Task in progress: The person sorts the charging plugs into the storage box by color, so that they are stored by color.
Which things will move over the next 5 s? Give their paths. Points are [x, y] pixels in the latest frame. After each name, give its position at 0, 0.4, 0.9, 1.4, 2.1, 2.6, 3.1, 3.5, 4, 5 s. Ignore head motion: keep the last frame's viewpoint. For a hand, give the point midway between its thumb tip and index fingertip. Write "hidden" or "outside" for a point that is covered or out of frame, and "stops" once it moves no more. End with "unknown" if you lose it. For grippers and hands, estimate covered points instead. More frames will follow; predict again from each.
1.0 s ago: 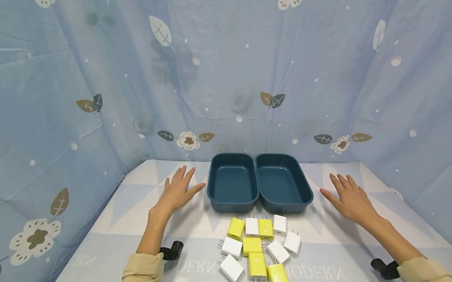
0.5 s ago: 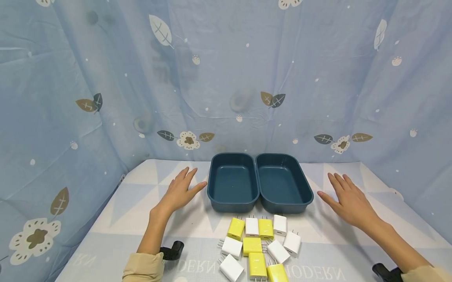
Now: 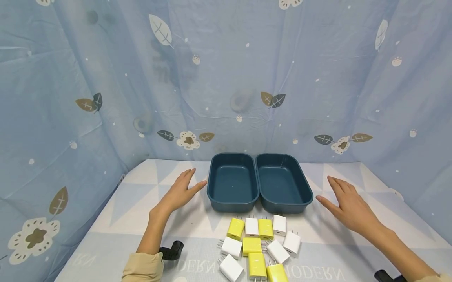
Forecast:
left hand: [197, 175] [198, 175] [201, 177] [202, 179] [202, 182] [204, 184] [206, 187] [207, 188] stops
right hand: [322, 188] [321, 191] [318, 199] [313, 207] [305, 222] [297, 235] [293, 243] [290, 247] stops

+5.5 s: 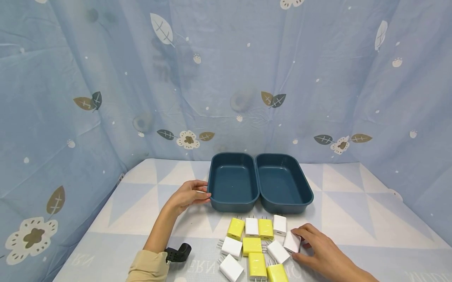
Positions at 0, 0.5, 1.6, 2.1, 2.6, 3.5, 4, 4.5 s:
white charging plug: [292, 242] [293, 242] [294, 238] [292, 231] [286, 222] [267, 204] [258, 197] [251, 193]
right hand: [287, 246] [289, 246] [291, 240] [290, 234] [285, 225] [266, 206] [257, 199] [250, 195]

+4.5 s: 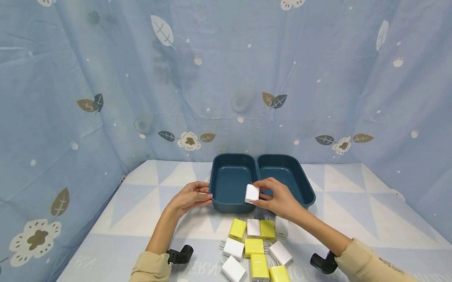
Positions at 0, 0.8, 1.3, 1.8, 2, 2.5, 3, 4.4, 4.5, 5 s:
white charging plug: [252, 194] [243, 191] [236, 192] [232, 192] [230, 193] [225, 194] [222, 196] stops
right hand: [252, 196] [243, 193] [235, 193] [230, 193] [228, 194] [224, 196] [221, 197] [233, 189] [237, 190] [257, 198]

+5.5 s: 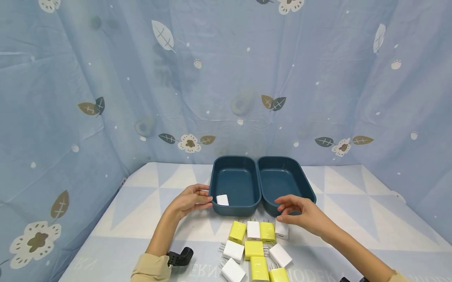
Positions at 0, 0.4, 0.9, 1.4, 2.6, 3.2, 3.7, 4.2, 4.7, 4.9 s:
white charging plug: [282, 230] [282, 230] [282, 230] [281, 227] [284, 225] [276, 216] [267, 208] [256, 198] [246, 193] [242, 191]
right hand: [275, 210] [281, 225] [282, 230] [280, 231] [283, 226] [276, 217] [267, 208] [257, 199] [246, 193] [242, 192]

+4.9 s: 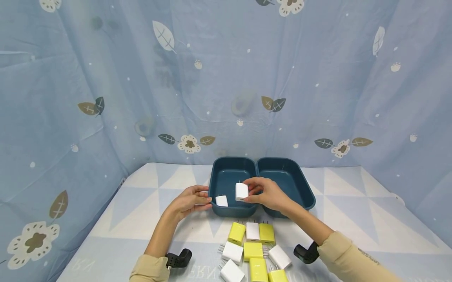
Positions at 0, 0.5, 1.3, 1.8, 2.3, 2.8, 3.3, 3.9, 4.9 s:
white charging plug: [242, 192] [236, 194] [233, 200] stops
right hand: [241, 193] [235, 195] [232, 201] [233, 200] [236, 203] [248, 214] [265, 234] [282, 260] [279, 262]

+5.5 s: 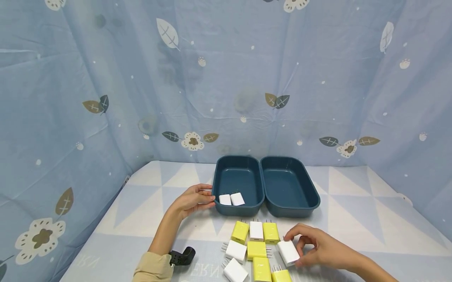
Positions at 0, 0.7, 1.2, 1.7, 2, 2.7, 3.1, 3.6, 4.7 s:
white charging plug: [288, 251] [289, 239] [285, 226] [275, 211] [269, 205] [260, 195] [257, 192] [253, 191] [250, 198]
right hand: [290, 252] [290, 238] [285, 226] [276, 212] [270, 204] [261, 196] [257, 193] [253, 191] [252, 193]

